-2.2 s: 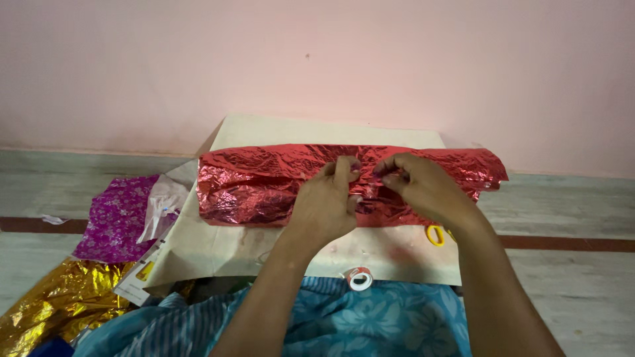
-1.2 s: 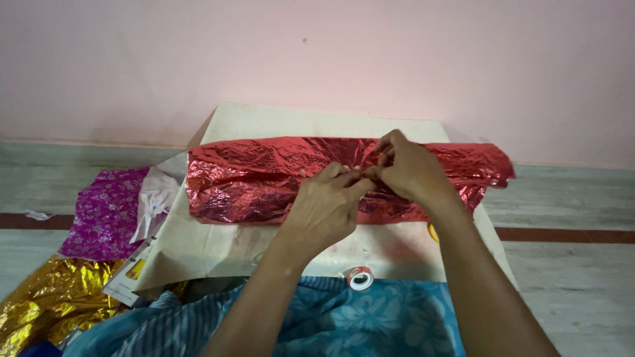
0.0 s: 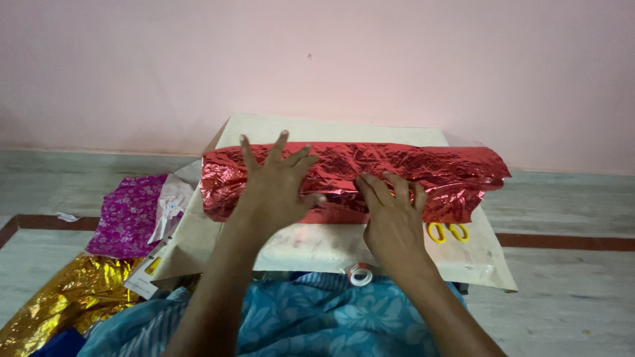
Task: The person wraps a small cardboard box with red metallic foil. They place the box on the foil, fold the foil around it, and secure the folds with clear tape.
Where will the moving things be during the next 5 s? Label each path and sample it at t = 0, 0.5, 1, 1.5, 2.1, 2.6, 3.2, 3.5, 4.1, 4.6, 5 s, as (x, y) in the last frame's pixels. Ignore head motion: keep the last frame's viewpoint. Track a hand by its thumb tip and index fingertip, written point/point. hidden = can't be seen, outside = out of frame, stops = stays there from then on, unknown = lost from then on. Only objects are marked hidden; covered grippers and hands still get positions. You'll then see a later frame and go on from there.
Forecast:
red foil-wrapped box: (349, 183) (348, 184) (343, 181) (335, 178) (337, 177) (340, 177) stops
clear tape strip: hidden hidden hidden hidden (430, 233) (432, 236) (343, 176) (340, 164) (336, 174) stops
left hand: (322, 202)/(316, 155) (320, 202)/(312, 177) (330, 197)/(320, 174) (330, 192)/(321, 173) (333, 192)/(322, 173) (329, 195)/(322, 171) (317, 188)/(320, 174) (334, 200)/(318, 173) (330, 198)/(319, 172) (328, 202)/(319, 172) (323, 207)/(318, 149)
right hand: (378, 215)/(361, 178) (429, 207)/(408, 176) (443, 245)/(442, 238) (444, 250)/(445, 242) (434, 238)/(441, 236) (458, 243)/(448, 249) (366, 172)/(354, 176) (362, 160)/(352, 164) (340, 166)/(350, 166) (345, 161)/(352, 155) (377, 156)/(387, 147)

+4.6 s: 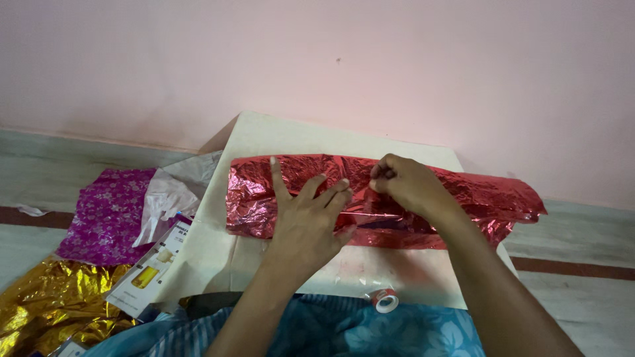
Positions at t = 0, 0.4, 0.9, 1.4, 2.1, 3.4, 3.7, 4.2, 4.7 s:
clear tape strip: (369, 195) (370, 199) (372, 205) (375, 212) (375, 212) (375, 212) (375, 212) hidden hidden
clear tape strip: hidden hidden hidden hidden hidden (373, 287) (391, 294) (374, 252) (346, 151)
left hand: (353, 227)/(346, 194) (346, 233)/(351, 170) (350, 236)/(356, 193) (302, 192)/(295, 188) (309, 183)/(308, 188) (299, 195)/(289, 197) (293, 193)/(283, 194) (362, 257)/(373, 213) (268, 174)/(255, 149)
right hand: (369, 182)/(374, 175) (414, 183)/(421, 174) (421, 236)/(434, 210) (398, 244)/(402, 236) (426, 273)/(427, 266) (377, 298)/(385, 291) (404, 293)/(407, 297) (407, 258)/(401, 258) (363, 130)/(370, 133)

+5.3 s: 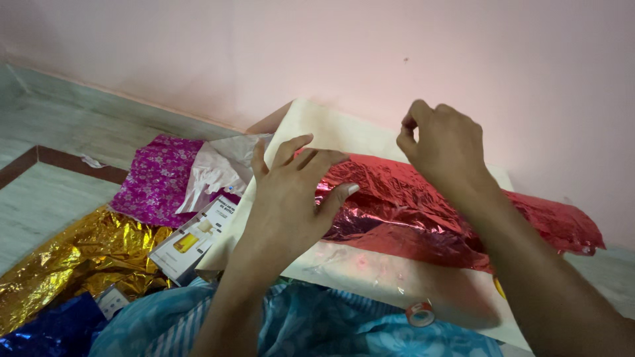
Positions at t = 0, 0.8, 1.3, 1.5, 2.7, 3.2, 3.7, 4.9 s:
red foil-wrapped box: (427, 214) (430, 214) (433, 215) (435, 216) (410, 215) (402, 216) (402, 214) (393, 216)
clear tape strip: (401, 145) (394, 210) (393, 216) (395, 218) hidden hidden hidden hidden
left hand: (351, 190)/(342, 160) (380, 241)/(393, 185) (376, 235)/(383, 202) (381, 233)/(384, 204) (445, 261)/(449, 214) (487, 268)/(481, 233) (483, 191)/(480, 181) (479, 258)/(481, 238)
right hand: (402, 132)/(412, 127) (406, 224)/(408, 220) (416, 236)/(404, 218) (412, 238)/(403, 228) (518, 285)/(526, 271) (481, 289)/(502, 252) (476, 286)/(492, 260) (471, 264)/(483, 229)

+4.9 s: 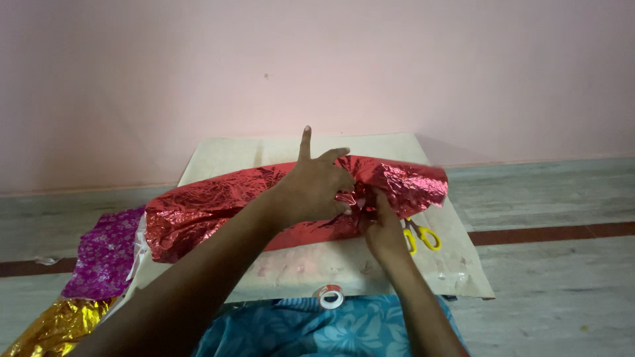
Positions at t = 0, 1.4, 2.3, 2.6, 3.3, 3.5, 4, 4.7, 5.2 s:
red foil-wrapped box: (300, 205) (295, 205) (295, 206) (297, 207) (293, 205) (295, 207) (287, 208) stops
left hand: (345, 216)/(347, 198) (344, 212)/(340, 201) (344, 214)/(339, 201) (341, 212)/(341, 201) (340, 212)/(343, 200) (338, 210)/(348, 195) (363, 219)/(365, 176) (348, 282)/(345, 279) (380, 266)/(380, 260)
right hand: (368, 222)/(367, 187) (431, 192)/(427, 195) (435, 196)/(438, 196) (448, 194)/(451, 194) (452, 214)/(446, 205) (430, 217)/(432, 202) (391, 220)/(394, 207) (379, 309)/(376, 312) (386, 288)/(381, 295)

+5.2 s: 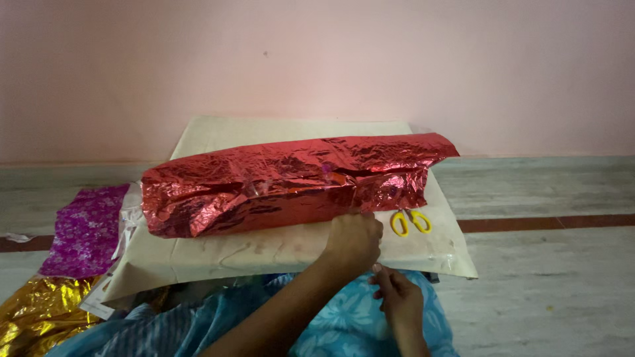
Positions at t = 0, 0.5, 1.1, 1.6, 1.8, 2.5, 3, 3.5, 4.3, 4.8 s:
clear tape strip: hidden hidden hidden hidden hidden (416, 259) (383, 251) (364, 250) (355, 221) (379, 154)
left hand: (373, 246)/(373, 241) (370, 238)/(368, 232) (385, 233)/(377, 234) (390, 251)/(380, 247) (389, 252)/(380, 248) (414, 283)/(399, 259) (373, 266)/(369, 263) (353, 249)/(347, 239) (346, 233)/(344, 217) (337, 198)/(335, 163)
right hand: (377, 267)/(371, 274) (376, 277)/(369, 285) (442, 253)/(443, 249) (430, 246)/(429, 241) (430, 246)/(432, 240) (428, 257)/(419, 258) (419, 249)/(406, 237) (383, 257)/(378, 251) (372, 229)/(368, 224) (392, 162)/(381, 153)

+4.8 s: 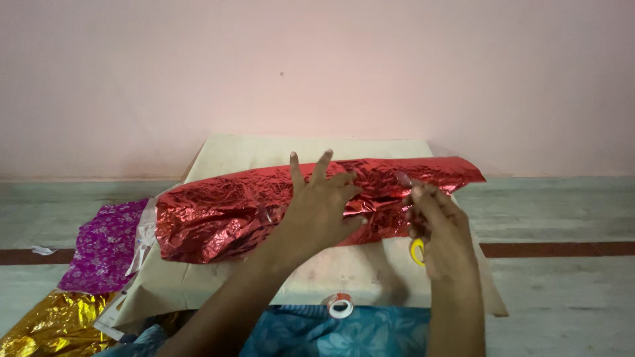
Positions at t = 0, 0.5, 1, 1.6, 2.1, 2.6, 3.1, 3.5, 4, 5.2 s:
clear tape strip: (404, 180) (376, 185) (380, 180) (374, 179) (389, 176) (377, 188) (369, 192) (365, 193) (372, 194) (376, 203)
left hand: (359, 226)/(357, 189) (360, 215)/(359, 190) (348, 218)/(344, 165) (354, 217)/(350, 173) (362, 209)/(358, 184) (357, 209)/(364, 190) (357, 207)/(360, 190) (356, 208)/(357, 193) (354, 211)/(356, 194) (332, 183)/(327, 150)
right hand: (418, 190)/(406, 179) (375, 200)/(381, 180) (387, 194)/(390, 170) (380, 188)/(381, 177) (389, 196)/(397, 174) (396, 190)/(380, 195) (371, 188)/(370, 202) (371, 190)/(369, 205) (385, 211)/(382, 194) (376, 243)/(372, 236)

